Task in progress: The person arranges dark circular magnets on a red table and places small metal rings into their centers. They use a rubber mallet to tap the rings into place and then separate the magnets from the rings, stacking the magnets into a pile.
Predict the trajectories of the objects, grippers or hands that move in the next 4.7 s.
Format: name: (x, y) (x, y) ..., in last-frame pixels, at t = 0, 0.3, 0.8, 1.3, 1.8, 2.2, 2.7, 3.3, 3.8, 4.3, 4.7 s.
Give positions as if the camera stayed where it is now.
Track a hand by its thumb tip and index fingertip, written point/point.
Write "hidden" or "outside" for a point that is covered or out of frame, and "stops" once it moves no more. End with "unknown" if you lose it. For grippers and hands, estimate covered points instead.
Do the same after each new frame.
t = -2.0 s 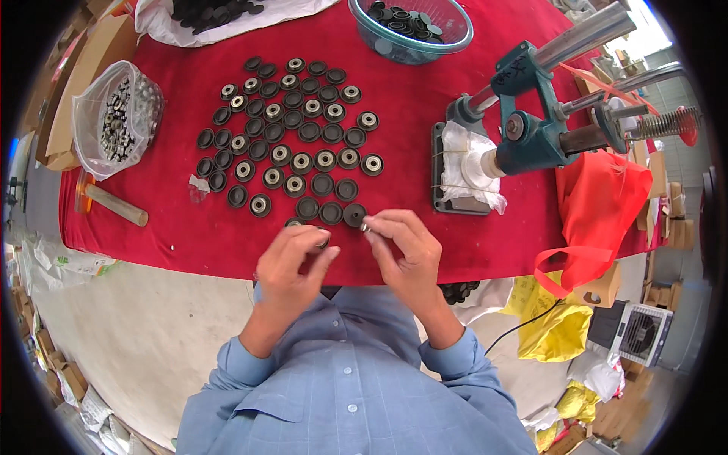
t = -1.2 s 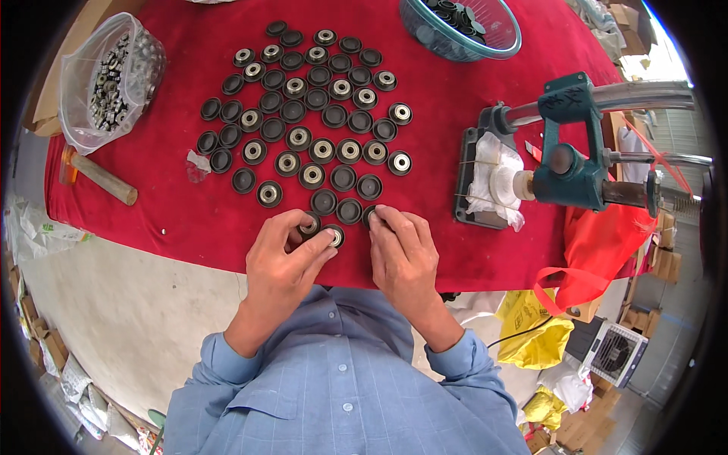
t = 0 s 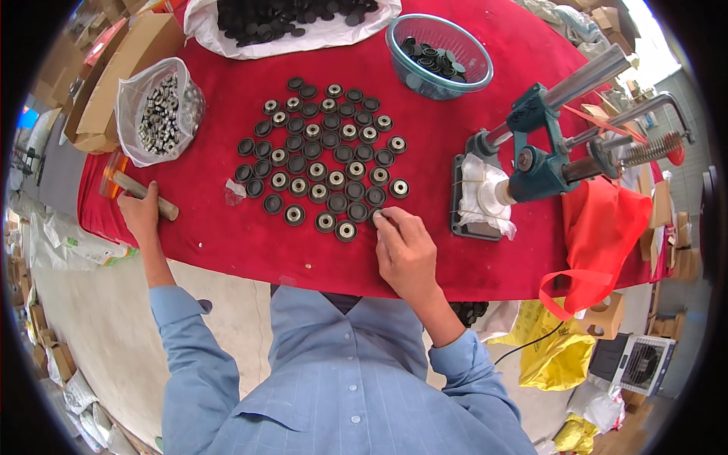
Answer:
orange rubber mallet with wooden handle: (132, 188) (122, 196) (307, 241) (443, 210) (431, 205) (422, 236) (398, 252) (336, 231) (348, 184) (353, 174) (374, 174)
left hand: (150, 183)/(127, 191) (131, 191)/(134, 193) (355, 303)/(331, 254) (335, 256)/(347, 234) (338, 257)/(346, 230) (328, 251)/(333, 227) (323, 248)/(322, 223) (291, 246)/(278, 219) (306, 247)/(300, 216) (310, 249)/(305, 217) (311, 250)/(308, 219)
right hand: (384, 233)/(379, 216) (382, 235)/(374, 216) (343, 293)/(348, 241) (456, 254)/(468, 215) (450, 250)/(457, 207) (446, 286)/(450, 245) (425, 297)/(420, 254) (383, 282)/(366, 236) (392, 246)/(392, 192) (393, 231)/(385, 178) (413, 220)/(409, 173)

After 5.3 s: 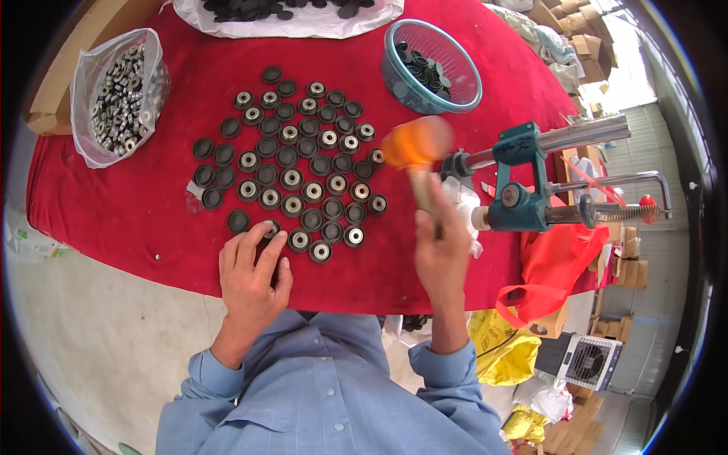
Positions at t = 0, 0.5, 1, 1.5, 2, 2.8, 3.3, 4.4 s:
orange rubber mallet with wooden handle: (421, 176) (415, 141) (366, 149) (339, 140) (344, 185) (313, 215) (295, 157) (306, 54)
right hand: (426, 216)/(437, 176) (415, 177)/(422, 138) (380, 189)/(381, 145) (355, 188)/(353, 139) (363, 228)/(356, 183) (340, 254)/(324, 208) (312, 211)/(294, 161) (317, 97)/(318, 57)

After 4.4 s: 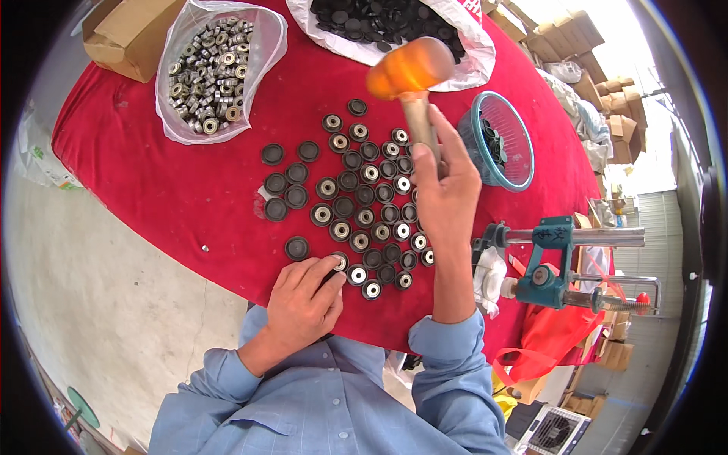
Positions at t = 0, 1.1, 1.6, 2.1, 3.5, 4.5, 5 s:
orange rubber mallet with wooden handle: (416, 106) (447, 162) (456, 156) (440, 140) (126, 186) (159, 171) (159, 171)
dark round cap: (297, 248) (297, 248) (297, 248) (297, 248) (297, 248) (294, 253) (342, 260)
left hand: (335, 291)/(341, 275) (331, 289)/(339, 275) (331, 288)/(340, 275) (333, 288)/(341, 275) (129, 166)/(137, 183) (283, 251)/(286, 234) (323, 256)/(332, 244)
right hand: (416, 150)/(425, 112) (442, 200)/(454, 165) (444, 199)/(456, 166) (442, 171)/(450, 142) (415, 241)/(421, 211) (390, 280)/(405, 263) (400, 286)/(404, 275)

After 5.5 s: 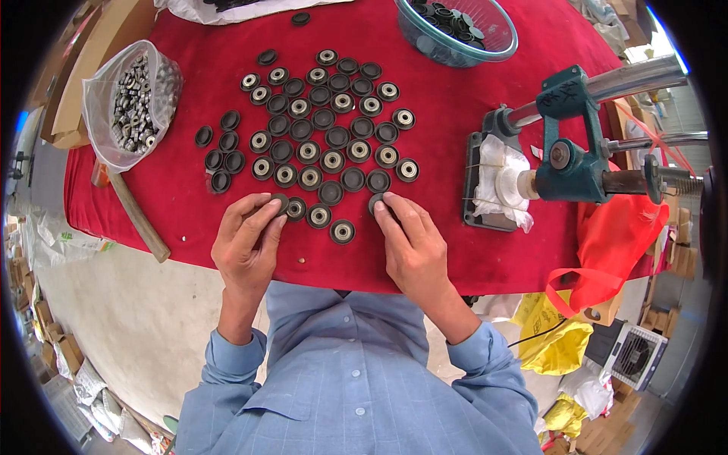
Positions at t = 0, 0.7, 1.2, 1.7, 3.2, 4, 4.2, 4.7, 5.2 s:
dark round cap: (278, 205) (294, 208) (297, 212) hidden hidden (296, 213) stops
dark round cap: (378, 181) (378, 181) (375, 177) (351, 221) (345, 239) stops
dark round cap: (330, 192) (330, 192) (330, 192) (330, 192) (325, 220) stops
dark round cap: (353, 179) (353, 179) (353, 179) (353, 179) (350, 179) (403, 164) (410, 170) (402, 174) (402, 174)
dark round cap: (221, 181) (221, 181) (221, 181) (221, 181) (221, 181) (221, 181) (221, 181) (226, 182) (283, 175)
left hand: (279, 217)/(278, 201) (295, 225)/(299, 206) (283, 242)/(301, 215) (312, 206)/(309, 183) (318, 235)/(324, 221) (321, 239)/(327, 225) (320, 242)/(324, 226) (231, 191)/(215, 178) (280, 184)/(279, 167)
right hand: (387, 227)/(380, 203) (391, 226)/(384, 198) (377, 183)/(377, 168) (358, 223)/(355, 211) (347, 184)/(353, 169) (413, 176)/(412, 165) (423, 194)/(414, 171) (417, 185)/(411, 161) (388, 136)/(394, 120)

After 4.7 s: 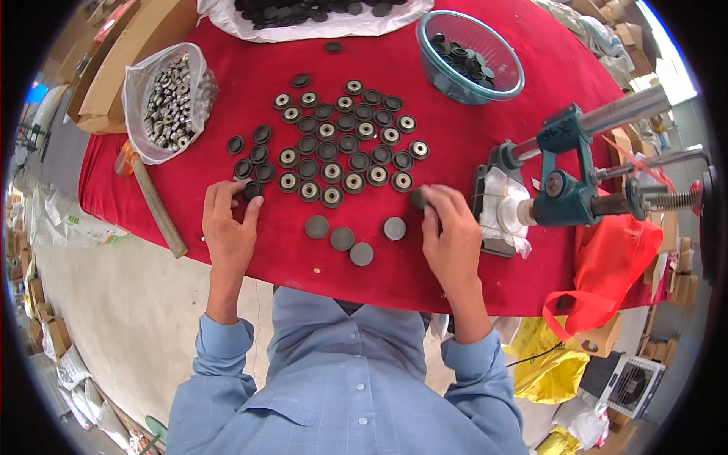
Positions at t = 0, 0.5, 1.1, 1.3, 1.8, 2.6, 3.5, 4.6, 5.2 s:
dark round cap: (251, 191) (308, 191) (332, 195) stops
dark round cap: (403, 160) (406, 161) (402, 180) (403, 182) (400, 182) (400, 187) hidden hidden hidden
dark round cap: (264, 173) (264, 173) (264, 173) (264, 173) (264, 173) (264, 173) (264, 181) (301, 191) (310, 193)
dark round cap: (381, 155) (381, 155) (381, 155) (381, 155) (381, 155) (381, 155) (380, 177) (377, 183) hidden
left hand: (255, 200)/(242, 186) (304, 199)/(306, 182) (334, 226)/(337, 200) (334, 236)/(337, 203) (333, 236)/(338, 202) (272, 195)/(261, 171) (272, 185)/(263, 172) (308, 202)/(316, 184) (301, 217)/(317, 196)
right hand: (428, 211)/(424, 189) (405, 165)/(411, 151) (408, 183)/(414, 175) (409, 183)/(411, 176) (408, 197)/(405, 184) (406, 175)/(395, 151) (386, 181)/(386, 170) (382, 184)/(380, 170) (357, 168)/(364, 158)

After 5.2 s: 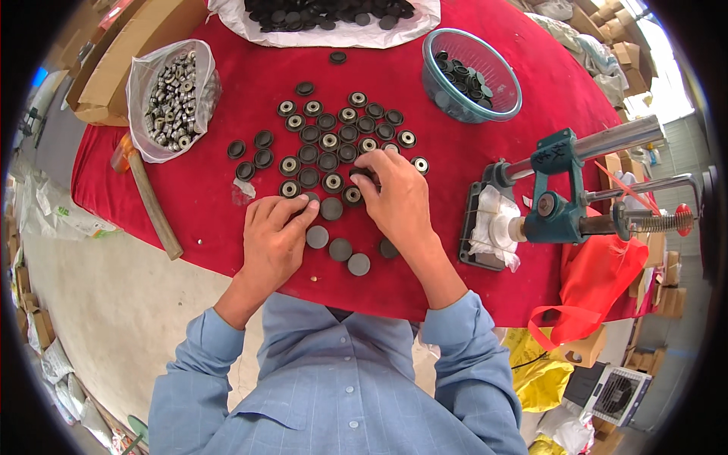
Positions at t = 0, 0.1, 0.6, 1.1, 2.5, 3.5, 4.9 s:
dark round cap: (362, 176) (362, 185) (353, 192) (349, 194) (356, 200) stops
dark round cap: (308, 177) (308, 177) (307, 177) (304, 177) (296, 192) stops
dark round cap: hidden (348, 153) (348, 153) (348, 153) (353, 155) (332, 183) (333, 186)
dark round cap: hidden hidden hidden hidden (311, 154) (294, 147) (288, 163)
left hand: (299, 224)/(316, 205) (301, 224)/(315, 205) (311, 185)/(306, 165) (307, 185)/(303, 166) (282, 216)/(297, 199) (301, 150)/(297, 132) (293, 168)/(297, 150)
right hand: (356, 179)/(364, 169) (358, 186)/(364, 177) (361, 202)/(359, 194) (356, 216)/(352, 199) (353, 161)/(357, 145) (341, 196)/(336, 188) (346, 151)/(346, 142)

